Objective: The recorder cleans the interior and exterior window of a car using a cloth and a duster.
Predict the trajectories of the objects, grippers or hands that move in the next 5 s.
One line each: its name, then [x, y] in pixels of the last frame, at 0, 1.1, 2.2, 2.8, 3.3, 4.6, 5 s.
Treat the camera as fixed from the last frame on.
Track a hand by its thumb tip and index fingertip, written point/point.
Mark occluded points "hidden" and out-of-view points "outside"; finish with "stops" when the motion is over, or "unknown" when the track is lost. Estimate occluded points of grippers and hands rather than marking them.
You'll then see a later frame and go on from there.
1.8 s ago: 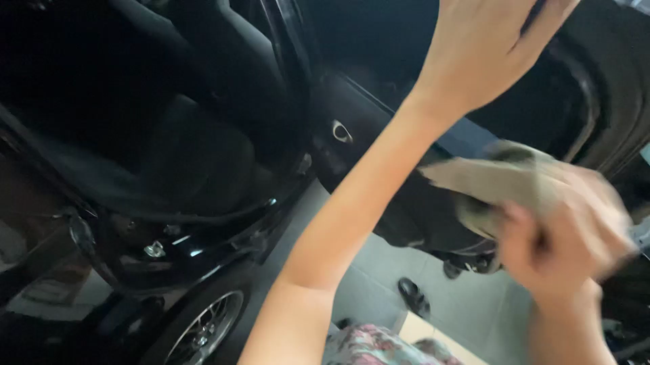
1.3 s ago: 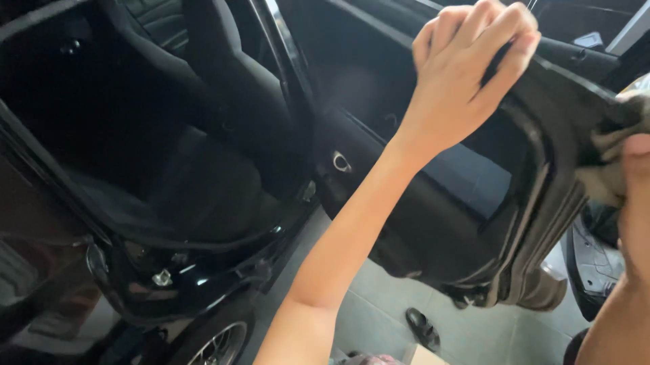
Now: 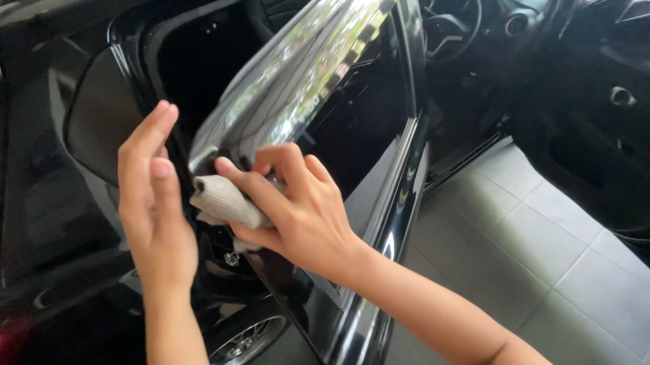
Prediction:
grey cleaning cloth: [229, 205] [294, 88] outside [162, 38] outside [156, 56] [205, 55]
black rear car door: [340, 193] [283, 216] [298, 209] [286, 212] stops
left hand: [159, 161]/[177, 117] [136, 214]/[97, 189] [103, 219]/[68, 198] [122, 98]/[86, 59] [120, 61]/[69, 26] [145, 50]/[107, 34] [186, 42]/[181, 46]
right hand: [234, 226]/[223, 159] [290, 84]/[281, 56] [339, 5]/outside [177, 89]/[136, 55] outside outside outside

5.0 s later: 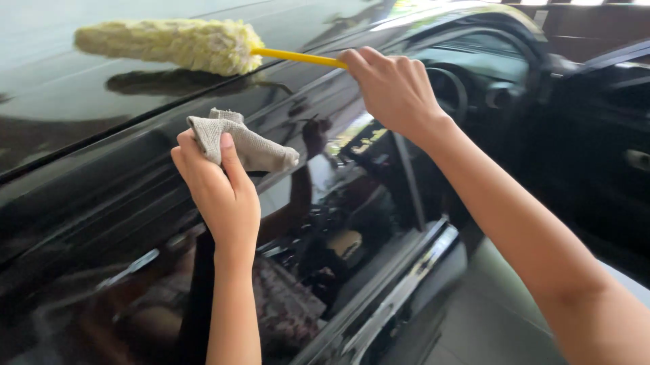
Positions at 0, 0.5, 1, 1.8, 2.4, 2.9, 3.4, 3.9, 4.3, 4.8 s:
grey cleaning cloth: [242, 143] [467, 178] [565, 209] [551, 182] [563, 153] [561, 156] [586, 153] [582, 148] [544, 156] [524, 132]
yellow fluffy duster: [213, 49] [586, 34] outside outside [623, 117] outside [639, 103] [626, 106] [556, 128] [586, 158]
left hand: [228, 134]/[219, 137] [472, 157]/[448, 151] [569, 188]/[537, 182] [537, 184]/[531, 180] [546, 153]/[548, 150] [542, 156]/[546, 153] [569, 150]/[562, 146] [573, 146]/[576, 147] [539, 156]/[536, 159] [531, 131]/[518, 134]
right hand: [356, 70]/[345, 57] [618, 128]/[597, 131] outside outside outside outside outside outside [632, 149]/[618, 139] outside

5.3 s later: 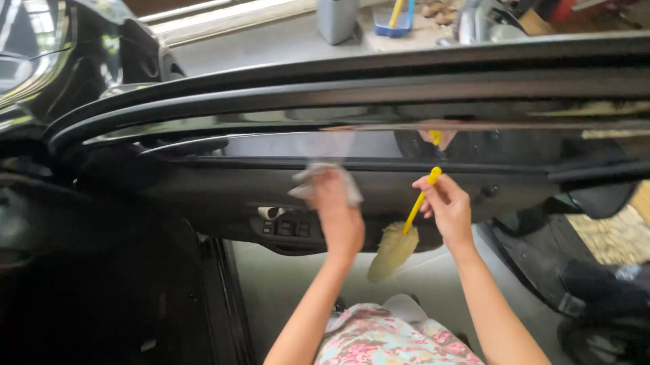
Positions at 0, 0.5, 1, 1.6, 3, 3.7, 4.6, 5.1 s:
grey cleaning cloth: [325, 182] [267, 180] [268, 183] [422, 172] [386, 99] [505, 95] [315, 94] [479, 104]
yellow fluffy duster: [399, 241] [426, 247] [425, 251] [474, 222] [579, 186] [561, 191] [565, 193] [569, 208]
left hand: [350, 201]/[333, 170] [281, 207]/[277, 172] [297, 196]/[277, 170] [436, 201]/[446, 163] [424, 111]/[414, 80] [497, 116]/[532, 95] [361, 83]/[298, 77] [474, 122]/[520, 102]
right hand: [422, 185]/[415, 188] [463, 185]/[455, 183] [448, 192]/[440, 187] [487, 191]/[480, 186] [611, 128]/[598, 130] [603, 128]/[593, 132] [607, 123]/[593, 131] [610, 125]/[597, 128]

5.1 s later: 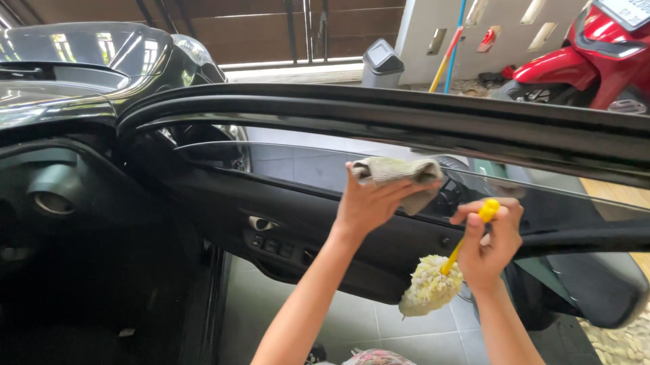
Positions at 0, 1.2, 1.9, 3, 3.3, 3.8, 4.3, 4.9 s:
grey cleaning cloth: [398, 175] [237, 163] [202, 151] [278, 186] [217, 162] [319, 184] [377, 207] [384, 211]
yellow fluffy duster: [435, 280] [344, 263] [338, 259] [381, 273] [395, 271] [386, 273] [400, 279] [374, 286]
left hand: [398, 190]/[428, 179] [268, 167]/[259, 158] [212, 145]/[206, 142] [280, 181]/[272, 178] [213, 156]/[215, 158] [324, 183]/[315, 177] [360, 191]/[366, 198] [392, 242]/[384, 218]
right hand: [471, 209]/[465, 210] [388, 207]/[384, 208] [388, 210]/[388, 211] [437, 232]/[430, 230] [448, 237]/[441, 235] [443, 232]/[435, 232] [406, 234]/[406, 230] [400, 230]/[394, 225]

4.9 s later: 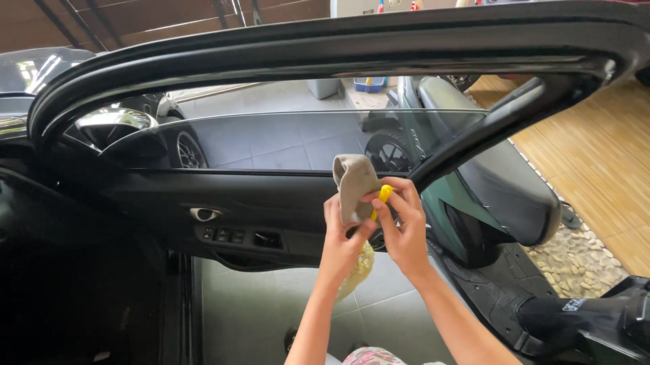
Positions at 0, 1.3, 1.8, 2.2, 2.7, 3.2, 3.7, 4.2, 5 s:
grey cleaning cloth: [355, 187] [325, 194] [306, 218] [314, 209] [422, 163] [321, 140] [194, 153] [356, 141] [226, 138]
yellow fluffy duster: [357, 262] [277, 276] [290, 288] [260, 278] [254, 271] [215, 271] [202, 279] [211, 254] [207, 252]
left hand: [369, 216]/[358, 194] [294, 199]/[289, 207] [293, 197]/[292, 211] [262, 191]/[265, 212] [250, 194]/[270, 199] [210, 200]/[233, 202] [191, 212]/[212, 213] [200, 189]/[215, 192] [187, 200]/[201, 198]
right hand: [373, 201]/[367, 198] [361, 170]/[366, 171] [301, 254]/[312, 221] [343, 204]/[333, 184] [420, 181]/[429, 153] [294, 145]/[289, 135] [205, 167]/[194, 157] [327, 135]/[341, 130] [214, 149]/[192, 135]

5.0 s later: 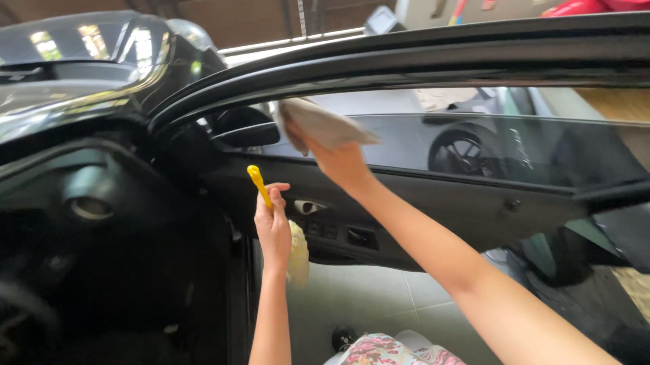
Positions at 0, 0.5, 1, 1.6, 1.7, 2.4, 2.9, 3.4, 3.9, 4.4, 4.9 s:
grey cleaning cloth: [320, 126] [265, 114] [480, 99] [451, 173] [446, 174] [317, 178] [284, 185] [385, 244] [411, 266] [386, 258] [387, 254]
yellow fluffy duster: [295, 245] [270, 283] [308, 271] [332, 296] [333, 299] [280, 300] [246, 314] [282, 317] [311, 342] [303, 350] [268, 354]
left hand: [275, 190]/[286, 188] [244, 220]/[258, 218] [286, 207]/[299, 209] [302, 237]/[314, 236] [302, 242]/[314, 240] [274, 271]/[287, 269] [249, 291]/[257, 292] [279, 287]/[290, 285] [286, 296]/[301, 292] [281, 304]/[295, 302] [273, 321]/[281, 317]
right hand: [306, 137]/[287, 122] [267, 119]/[271, 118] [428, 132]/[469, 119] [441, 196]/[434, 180] [426, 199]/[423, 184] [322, 197]/[296, 185] [291, 199]/[271, 188] [383, 258]/[363, 244] [418, 282]/[417, 280] [379, 278]/[388, 278] [380, 275]/[383, 273]

